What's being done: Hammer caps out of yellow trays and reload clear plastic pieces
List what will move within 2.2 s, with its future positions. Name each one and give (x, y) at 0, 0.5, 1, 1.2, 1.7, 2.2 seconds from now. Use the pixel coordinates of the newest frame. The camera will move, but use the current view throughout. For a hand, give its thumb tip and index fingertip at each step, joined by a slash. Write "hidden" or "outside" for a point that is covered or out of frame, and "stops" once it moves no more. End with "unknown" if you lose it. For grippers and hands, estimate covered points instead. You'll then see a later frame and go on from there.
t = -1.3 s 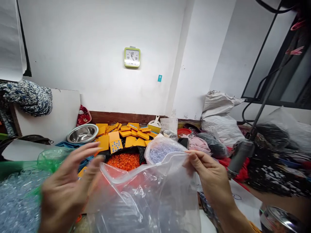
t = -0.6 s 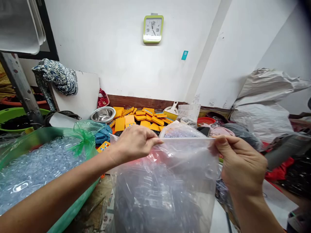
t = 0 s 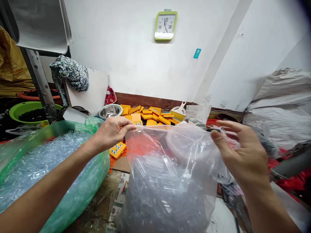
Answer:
clear zip bag of clear plastic pieces: (168, 184) (168, 185) (172, 187) (185, 154) (177, 167) (173, 174)
left hand: (134, 125)/(132, 131) (141, 126)/(139, 131) (107, 184)/(97, 158) (125, 194)/(122, 166) (156, 161)/(148, 147) (149, 157)/(143, 152)
right hand: (209, 133)/(213, 124) (159, 144)/(161, 129) (173, 130)/(183, 145) (228, 102)/(234, 122) (231, 162)/(223, 159) unknown

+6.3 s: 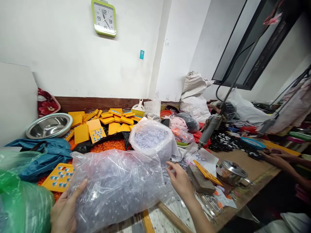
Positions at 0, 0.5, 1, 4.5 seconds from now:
left hand: (85, 181)/(78, 179) (86, 180)/(80, 176) (85, 180)/(81, 177) (112, 145)/(108, 158)
right hand: (165, 166)/(165, 164) (94, 152)/(96, 146) (141, 210)/(137, 204) unknown

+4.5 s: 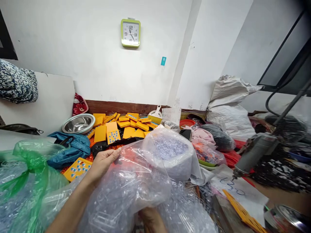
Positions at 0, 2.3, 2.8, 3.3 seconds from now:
clear zip bag of clear plastic pieces: (124, 191) (66, 118) (70, 119) (70, 119)
yellow tray with blue inserts: (113, 136) (113, 136) (113, 137) (108, 147)

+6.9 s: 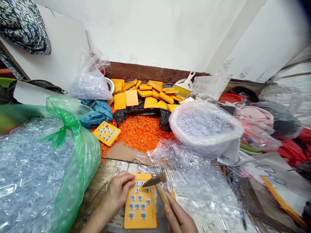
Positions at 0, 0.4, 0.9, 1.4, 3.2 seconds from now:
hammer with wooden handle: hidden (151, 187) (150, 189) (147, 187) (158, 190)
left hand: (132, 179)/(136, 180) (131, 182)/(136, 183) (131, 182)/(135, 181) (132, 183)/(135, 183) (134, 185)/(143, 174)

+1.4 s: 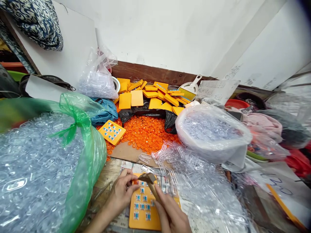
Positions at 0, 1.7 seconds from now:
hammer with wooden handle: (153, 189) (164, 192)
left hand: (137, 184)/(139, 183) (139, 186)/(148, 175)
right hand: (158, 203)/(154, 185) (169, 206)/(167, 191)

